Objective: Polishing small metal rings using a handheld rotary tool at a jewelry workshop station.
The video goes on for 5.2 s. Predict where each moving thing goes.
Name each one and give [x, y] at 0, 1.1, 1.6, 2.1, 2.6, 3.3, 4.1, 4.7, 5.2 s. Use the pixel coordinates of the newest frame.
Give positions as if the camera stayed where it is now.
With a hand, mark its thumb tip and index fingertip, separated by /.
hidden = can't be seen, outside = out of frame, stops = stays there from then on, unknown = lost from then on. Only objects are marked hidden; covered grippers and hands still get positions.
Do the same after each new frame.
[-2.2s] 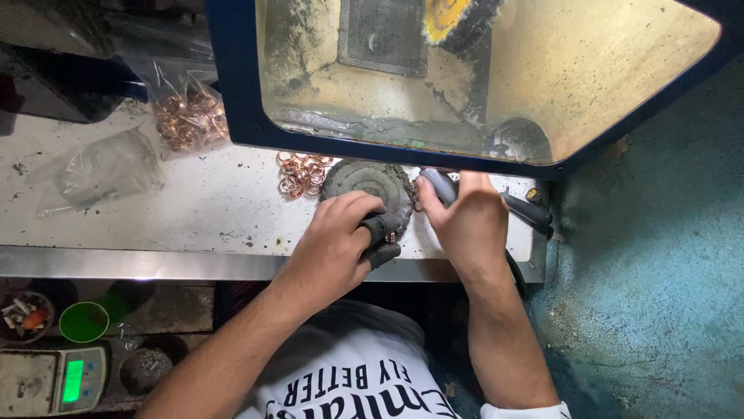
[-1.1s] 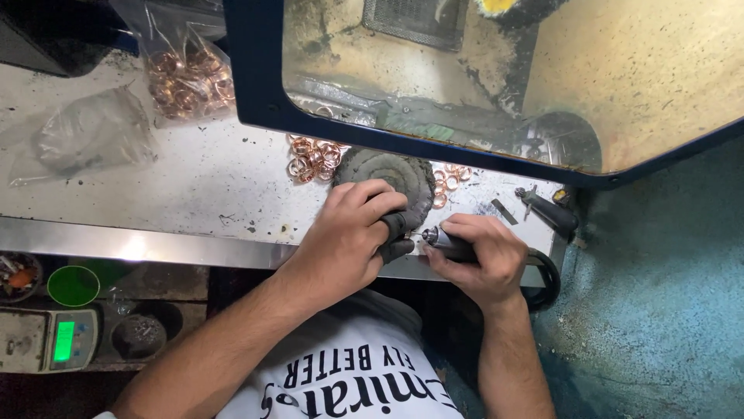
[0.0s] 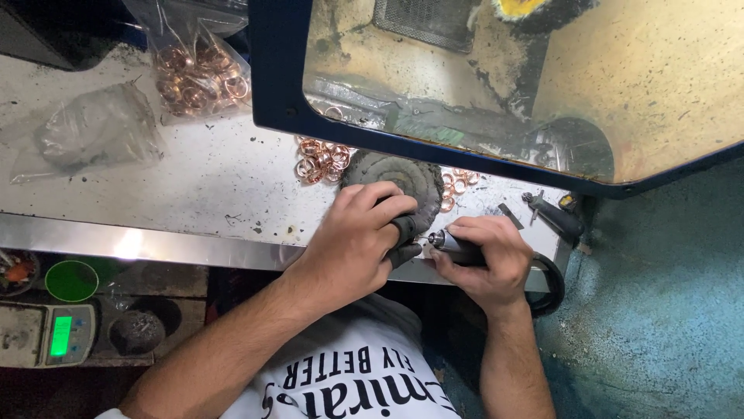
grey handheld rotary tool: [458, 247] [458, 248] [459, 249] [457, 246] [457, 247] [459, 249] [502, 239] [499, 242] [502, 246]
left hand: [379, 245]/[394, 237] [380, 244]/[398, 237] [380, 245]/[395, 236] [380, 244]/[395, 236] [379, 245]/[394, 237] [381, 246]/[397, 237] [377, 246]/[392, 242] [401, 244]/[395, 235] [406, 249]/[392, 238]
right hand: [431, 245]/[451, 231] [430, 244]/[451, 232] [433, 243]/[453, 232] [430, 244]/[451, 230] [432, 244]/[451, 230] [430, 244]/[452, 230] [479, 236]/[517, 235] [475, 232]/[508, 230] [475, 231]/[507, 228]

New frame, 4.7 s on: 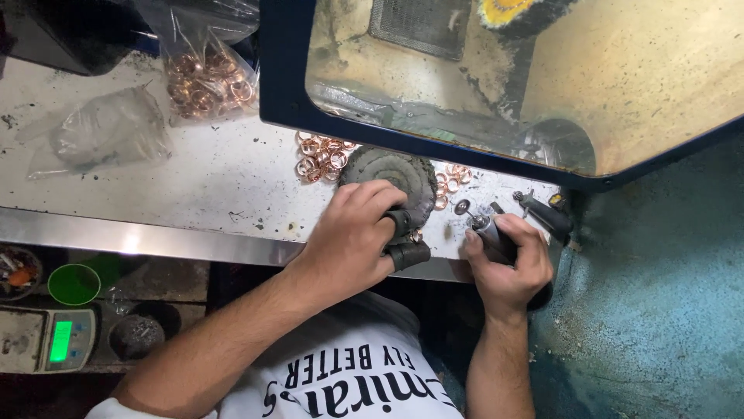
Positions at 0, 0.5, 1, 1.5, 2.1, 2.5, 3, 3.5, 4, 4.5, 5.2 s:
grey handheld rotary tool: [492, 236] [495, 240] [513, 261] hidden hidden hidden hidden hidden hidden hidden hidden
small flat metal blade: [499, 211] [499, 211] [499, 211] [499, 211] [499, 211] [505, 215] [435, 235] stops
left hand: [398, 239]/[391, 230] [402, 243]/[389, 233] [412, 238]/[393, 225] [420, 248]/[382, 234] [415, 245]/[378, 235] [414, 245]/[385, 232] [410, 245]/[384, 230] [414, 245]/[383, 229] [414, 242]/[380, 231] [421, 242]/[392, 228] [398, 243]/[382, 232]
right hand: [468, 227]/[499, 224] [468, 226]/[499, 223] [502, 267]/[520, 254] [298, 306]/[304, 273] [438, 296]/[436, 291] [505, 220]/[511, 214] [434, 241]/[442, 239] [423, 237]/[426, 233] [420, 239]/[450, 229] [421, 238]/[453, 241] [422, 240]/[454, 238]

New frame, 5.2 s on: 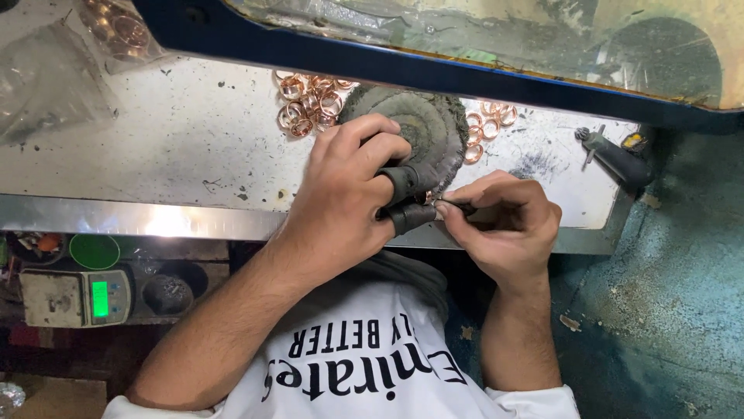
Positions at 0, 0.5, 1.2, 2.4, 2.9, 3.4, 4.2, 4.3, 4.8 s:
small copper-coloured ring: [429, 198] [428, 198] [424, 197] [397, 189] [397, 189] [393, 190] hidden hidden hidden
small flat metal blade: [453, 204] [451, 206] [467, 202] hidden [536, 186] hidden hidden hidden [513, 168]
left hand: [410, 211]/[389, 197] [417, 210]/[390, 196] [428, 214]/[398, 188] [353, 224]/[323, 168] [415, 347]/[411, 262] [323, 242]/[336, 221] [388, 215]/[381, 205] [387, 216]/[382, 206] [388, 217]/[381, 216]
right hand: [440, 206]/[482, 203] [440, 209]/[483, 207] [467, 206]/[506, 215] [445, 164]/[449, 151] [368, 384]/[351, 335] [402, 189]/[418, 156] [451, 196]/[460, 184] [445, 193]/[459, 184] [516, 183]/[534, 171]

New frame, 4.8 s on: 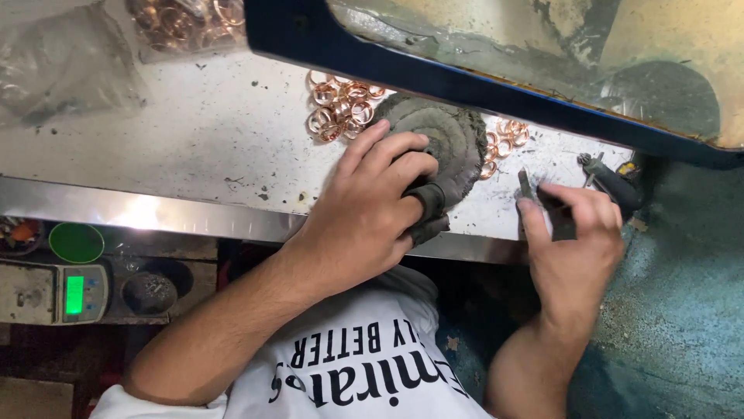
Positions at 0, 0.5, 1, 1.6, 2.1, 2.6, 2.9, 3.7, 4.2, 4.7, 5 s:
small copper-coloured ring: hidden [446, 208] [448, 208] [450, 209] [449, 208] [449, 208] [450, 210] [466, 209] [481, 208] [464, 237] [437, 223]
small flat metal blade: [525, 186] [469, 212] [461, 211] [461, 210] [461, 210] [464, 211] [464, 214] [494, 210] [499, 214] [505, 218] [504, 228]
left hand: [409, 224]/[404, 223] [409, 225]/[406, 215] [406, 220]/[405, 214] [408, 223]/[405, 216] [410, 224]/[406, 215] [410, 223]/[404, 216] [409, 223]/[405, 215] [408, 236]/[403, 224] [445, 219]/[476, 208] [422, 238]/[429, 218] [427, 244]/[401, 211]
right hand: [526, 200]/[544, 190] [480, 221]/[487, 220] [466, 220]/[466, 216] [478, 215]/[464, 217] [477, 217]/[466, 218] [472, 222]/[466, 218] [474, 223]/[467, 221] [502, 213]/[512, 223] [513, 217]/[522, 219] [506, 226]/[517, 227] [499, 228]/[511, 228]

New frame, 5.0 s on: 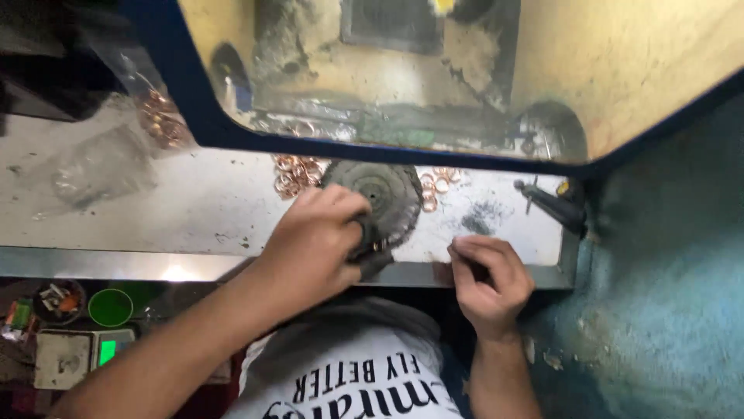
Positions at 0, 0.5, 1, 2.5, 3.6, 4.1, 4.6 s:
small copper-coloured ring: [380, 246] hidden hidden [366, 236] [379, 229] [400, 232] [405, 231]
small flat metal blade: [448, 244] [445, 258] [443, 271] hidden [520, 218] stops
left hand: [379, 265]/[354, 240] [361, 234]/[349, 202] [333, 267]/[311, 241] [362, 237]/[344, 197] [368, 228]/[348, 204] [385, 239]/[378, 233] [380, 240]/[375, 234]
right hand: [451, 246]/[459, 244] [478, 229]/[482, 232] [463, 280]/[461, 280] [523, 203]/[523, 194] [397, 228]/[393, 220] [429, 223]/[440, 201] [428, 239]/[440, 232]

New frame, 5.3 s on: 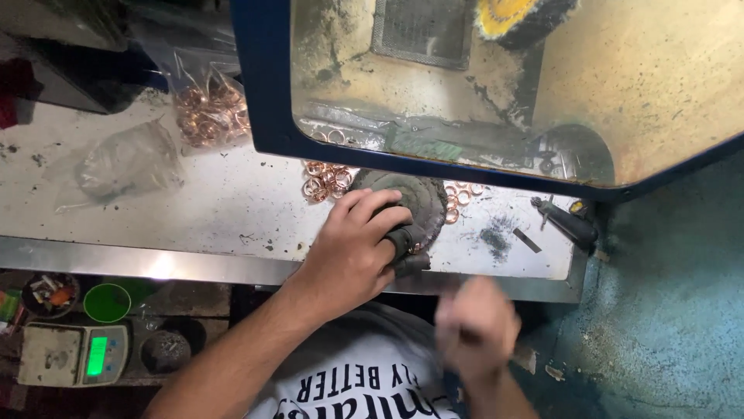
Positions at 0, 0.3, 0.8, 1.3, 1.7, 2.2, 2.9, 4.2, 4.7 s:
grey handheld rotary tool: hidden hidden hidden [496, 242] [482, 204] [490, 214] [490, 237] [459, 258] [461, 257]
small copper-coloured ring: [416, 248] [414, 249] [400, 259] [418, 258] [417, 251] stops
left hand: [393, 262]/[387, 253] [391, 261]/[389, 253] [391, 264]/[382, 224] [399, 265]/[399, 248] [389, 257]/[397, 248] [411, 256]/[403, 245] [389, 258]/[395, 248] [390, 250]/[398, 246] [390, 250]/[401, 244]
right hand: [445, 303]/[442, 313] [306, 330]/[305, 295] [328, 321]/[330, 298] [486, 251]/[500, 225] [470, 208]/[488, 190] [477, 218]/[496, 191] [464, 240]/[497, 214] [437, 256]/[454, 238] [433, 259]/[453, 238]

